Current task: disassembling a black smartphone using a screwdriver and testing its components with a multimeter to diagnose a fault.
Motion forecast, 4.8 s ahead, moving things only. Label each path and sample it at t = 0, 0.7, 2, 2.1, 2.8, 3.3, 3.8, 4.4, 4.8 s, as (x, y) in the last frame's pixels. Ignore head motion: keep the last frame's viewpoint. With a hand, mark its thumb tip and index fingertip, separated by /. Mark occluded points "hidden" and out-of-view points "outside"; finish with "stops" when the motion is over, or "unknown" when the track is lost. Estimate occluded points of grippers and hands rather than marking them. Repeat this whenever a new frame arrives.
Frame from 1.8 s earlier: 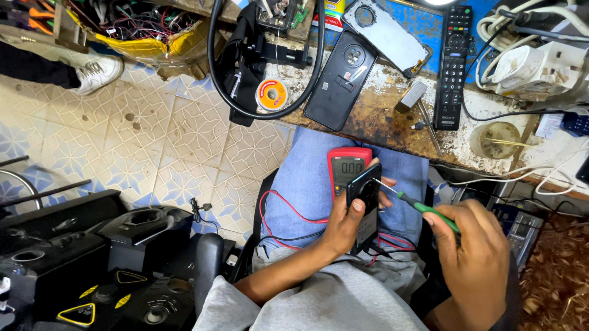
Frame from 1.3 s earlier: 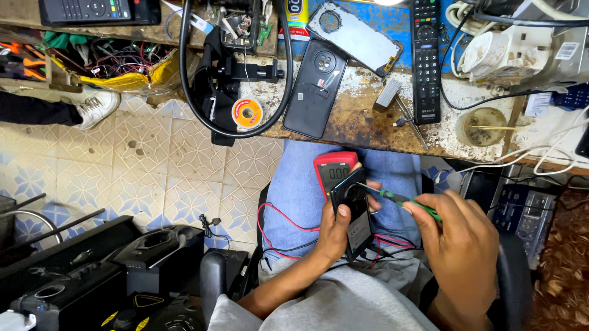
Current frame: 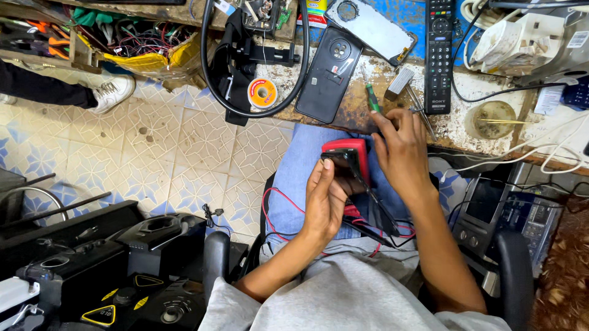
black smartphone: (359, 184) (358, 185) (362, 182) (361, 183) (361, 193) (362, 191) (364, 194) (364, 201) (365, 200)
left hand: (330, 160)/(342, 157) (326, 156)/(334, 156) (374, 198)/(376, 185) (374, 198)/(376, 187) (381, 203)/(386, 191) (380, 203)/(382, 193) (380, 207)/(381, 195) (379, 214)/(382, 201) (380, 213)/(381, 200)
right hand: (374, 136)/(373, 116) (369, 200)/(373, 179) (413, 235)/(407, 239) (411, 234)/(405, 238) (400, 232)/(398, 236) (398, 236)/(395, 237) (399, 242)/(396, 242) (395, 250)/(393, 253) (392, 247)/(389, 250)

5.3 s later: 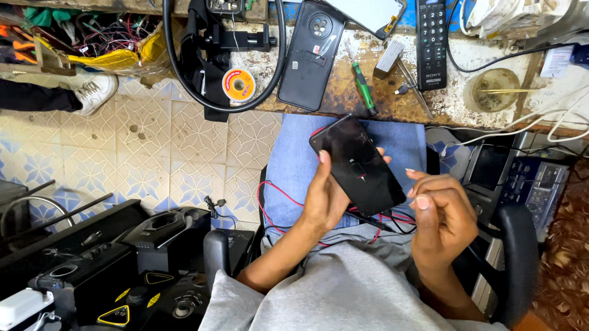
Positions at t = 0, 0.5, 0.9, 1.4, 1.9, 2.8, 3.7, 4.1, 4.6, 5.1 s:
black smartphone: (357, 165) (354, 163) (352, 163) (353, 167) (392, 162) (404, 154) (393, 127) (388, 125) (381, 111) (380, 98)
small silver metal block: (388, 58) (388, 58) (388, 58) (388, 58) (388, 58) (388, 58) (388, 58) (393, 38) (412, 0) outside
white phone frame with round camera cutout: (363, 9) (363, 9) (363, 9) (363, 9) (363, 9) (363, 9) (363, 9) (363, 9) outside outside
left hand: (322, 154)/(366, 141) (309, 149)/(363, 136) (307, 148)/(360, 135) (312, 152)/(352, 137) (297, 148)/(338, 128) (287, 143)/(304, 142) (360, 81)/(395, 45) (376, 54)/(410, 22) (400, 29)/outside (333, 34)/(342, 11)
right hand: (428, 196)/(416, 208) (426, 191)/(416, 203) (427, 190)/(417, 203) (389, 175)/(368, 171) (432, 175)/(421, 170) (439, 159)/(428, 153) (422, 133)/(411, 126) (419, 133)/(409, 127) (421, 156)/(416, 146) (416, 136)/(421, 128)

